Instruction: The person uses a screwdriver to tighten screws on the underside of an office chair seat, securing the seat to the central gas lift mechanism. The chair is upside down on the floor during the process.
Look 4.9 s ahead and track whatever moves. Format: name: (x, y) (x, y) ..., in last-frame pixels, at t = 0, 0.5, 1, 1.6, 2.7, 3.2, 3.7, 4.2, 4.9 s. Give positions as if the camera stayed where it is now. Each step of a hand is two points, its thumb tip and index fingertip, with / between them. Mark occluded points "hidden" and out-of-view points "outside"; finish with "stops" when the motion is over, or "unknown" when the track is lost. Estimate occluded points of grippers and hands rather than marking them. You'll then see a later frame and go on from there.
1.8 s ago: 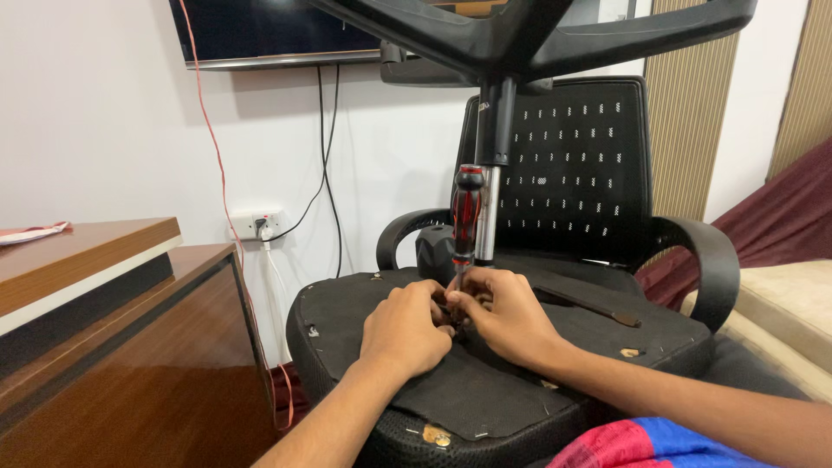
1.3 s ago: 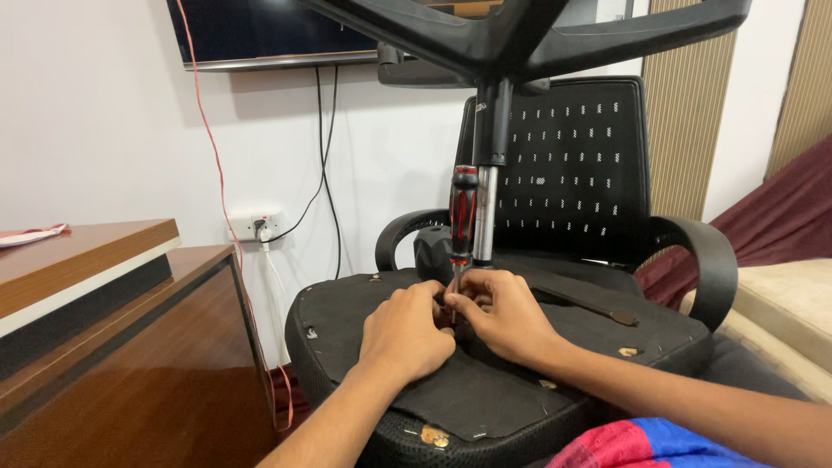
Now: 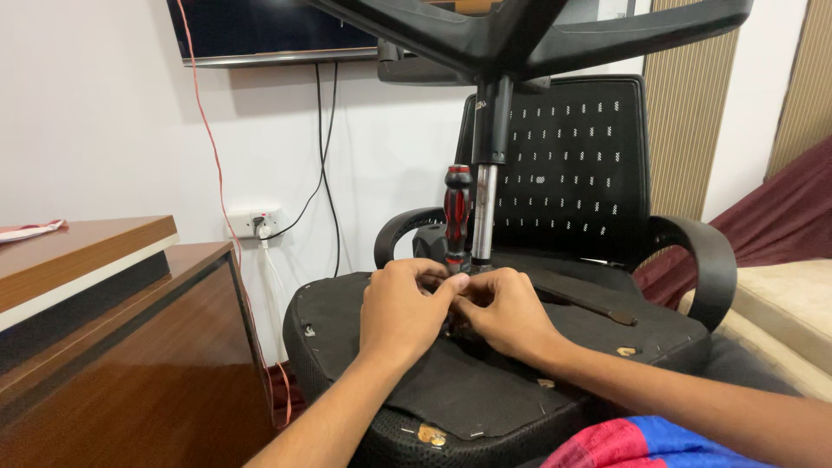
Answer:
red and black screwdriver: (456, 227) (454, 220) (463, 224) (449, 219) (442, 221) (451, 219) (458, 235) (461, 219) (481, 231)
left hand: (460, 279)/(445, 279) (472, 234)/(447, 224) (465, 241)/(466, 234) (475, 188)/(465, 210) (469, 180)/(458, 200) (478, 162)/(476, 212) (494, 197)/(457, 210) (496, 152)/(485, 203) (521, 173)/(511, 205)
right hand: (452, 294)/(456, 298) (452, 300)/(455, 304) (451, 304)/(450, 304) (457, 303)/(454, 302) (447, 306)/(438, 309) (451, 304)/(441, 304) (450, 302)/(444, 305) (456, 303)/(455, 305) (454, 289)/(451, 296)

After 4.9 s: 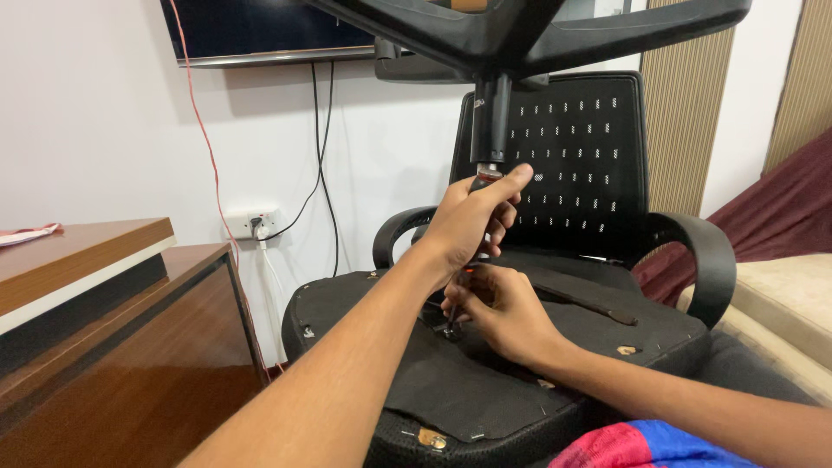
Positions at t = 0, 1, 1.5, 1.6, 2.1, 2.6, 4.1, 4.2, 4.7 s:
red and black screwdriver: (478, 229) (537, 208) (510, 211) (508, 211) (512, 212) (513, 211) (560, 245) (558, 246) (551, 241)
left hand: (518, 170)/(509, 203) (422, 344)/(421, 308) (435, 428)/(426, 360) outside/(434, 374) outside/(454, 440) (416, 446)/(468, 415) (464, 436)/(485, 381) (463, 432)/(481, 380) (461, 419)/(477, 376)
right hand: (452, 288)/(449, 295) (512, 249)/(503, 275) (503, 254)/(497, 278) (501, 255)/(497, 277) (502, 255)/(496, 277) (503, 254)/(498, 276) (533, 273)/(522, 299) (530, 278)/(520, 308) (517, 298)/(507, 320)

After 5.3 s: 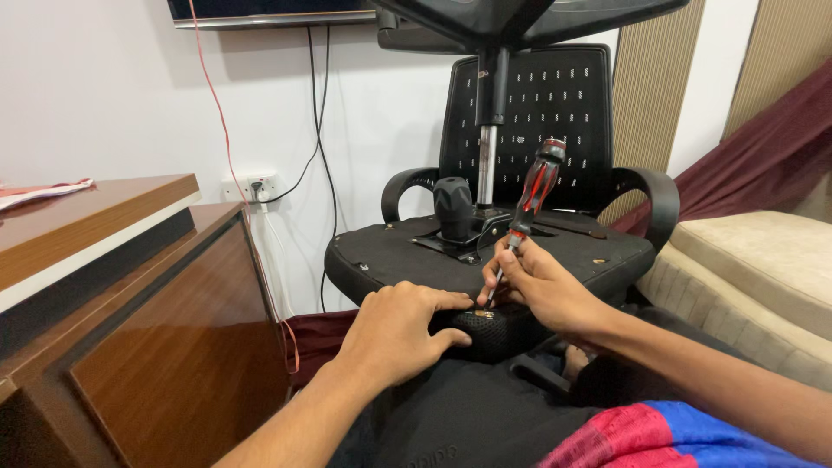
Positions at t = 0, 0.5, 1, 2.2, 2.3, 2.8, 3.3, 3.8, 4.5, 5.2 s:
red and black screwdriver: (532, 200) (527, 200) (511, 202) (500, 206) (500, 207) (497, 208) (511, 204) (495, 206) stops
left hand: (465, 343)/(468, 305) (488, 338)/(466, 314) (485, 337)/(469, 314) (490, 324)/(477, 320) stops
right hand: (502, 249)/(492, 263) (499, 255)/(493, 267) (490, 261)/(486, 269) (481, 273)/(489, 291) (481, 273)/(489, 290) (484, 270)/(472, 247) (498, 238)/(474, 230) (490, 233)/(474, 208) (478, 245)/(492, 228) (490, 230)/(539, 128)

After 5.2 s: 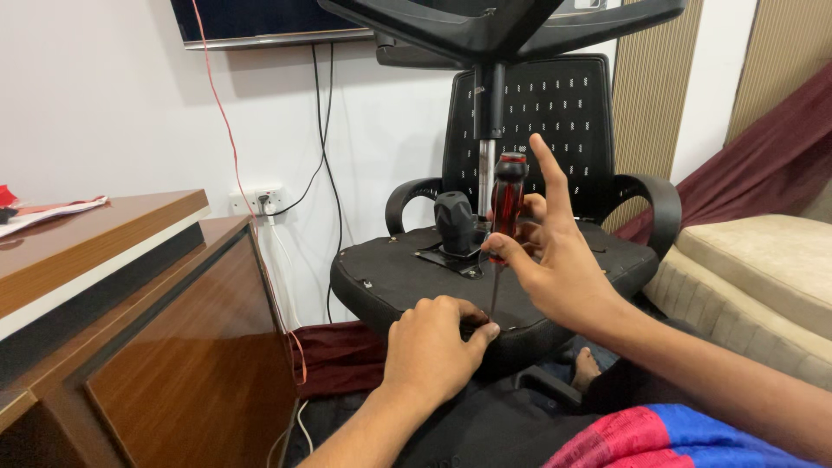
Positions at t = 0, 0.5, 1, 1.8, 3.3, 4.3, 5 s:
left hand: (493, 330)/(482, 327) (477, 326)/(479, 321) (459, 329)/(480, 325) (482, 320)/(482, 316) (491, 326)/(482, 321) (491, 327)/(480, 319) (532, 202)/(490, 185)
right hand: (496, 241)/(542, 139) (484, 240)/(491, 204) (482, 239)/(503, 198) (511, 210)/(504, 189) (491, 261)/(480, 232) (493, 277)/(489, 271) (494, 279)/(481, 264)

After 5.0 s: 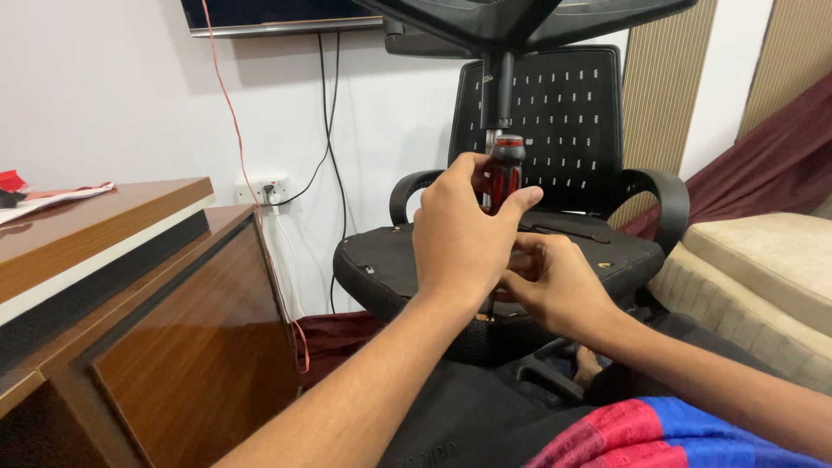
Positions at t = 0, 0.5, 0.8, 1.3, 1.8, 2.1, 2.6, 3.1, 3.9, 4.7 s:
red and black screwdriver: (504, 200) (500, 203) (495, 201) (504, 202) (481, 206) (496, 207) (506, 204) (517, 196) (493, 209) (482, 209)
left hand: (537, 193)/(494, 175) (514, 196)/(511, 189) (517, 184)/(498, 154) (521, 126)/(534, 173) (474, 132)/(480, 181) (490, 132)/(506, 176) (516, 139)/(531, 183) (549, 156)/(541, 160) (498, 251)/(497, 235) (497, 282)/(482, 266)
right hand: (497, 271)/(484, 256) (489, 276)/(482, 270) (488, 281)/(479, 279) (490, 288)/(479, 286) (486, 290)/(477, 291) (485, 288)/(479, 294) (496, 290)/(491, 288) (490, 289)/(486, 294) (491, 294)/(480, 291) (492, 286)/(487, 286)

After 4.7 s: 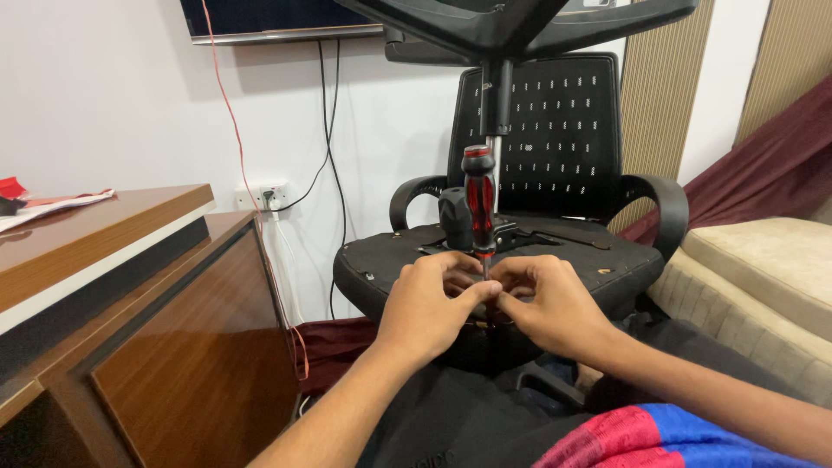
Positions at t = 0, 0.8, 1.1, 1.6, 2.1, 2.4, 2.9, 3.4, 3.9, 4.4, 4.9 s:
red and black screwdriver: (481, 214) (510, 194) (529, 194) (507, 196) (497, 204) (498, 211) (494, 209) (492, 209) (504, 204) (503, 207) (495, 208)
left hand: (496, 287)/(481, 271) (496, 307)/(495, 284) (498, 307)/(497, 286) (497, 309)/(492, 292) (489, 319)/(486, 295) (487, 324)/(483, 309) (489, 320)/(483, 302) (486, 318)/(485, 306) (485, 319)/(484, 300) (488, 320)/(486, 306) (488, 319)/(488, 307)
right hand: (491, 292)/(486, 291) (497, 276)/(495, 282) (501, 266)/(502, 286) (493, 275)/(496, 288) (488, 285)/(488, 281) (488, 293)/(487, 289) (488, 289)/(480, 287) (490, 290)/(485, 277) (492, 283)/(487, 284) (489, 276)/(486, 270) (487, 278)/(496, 275)

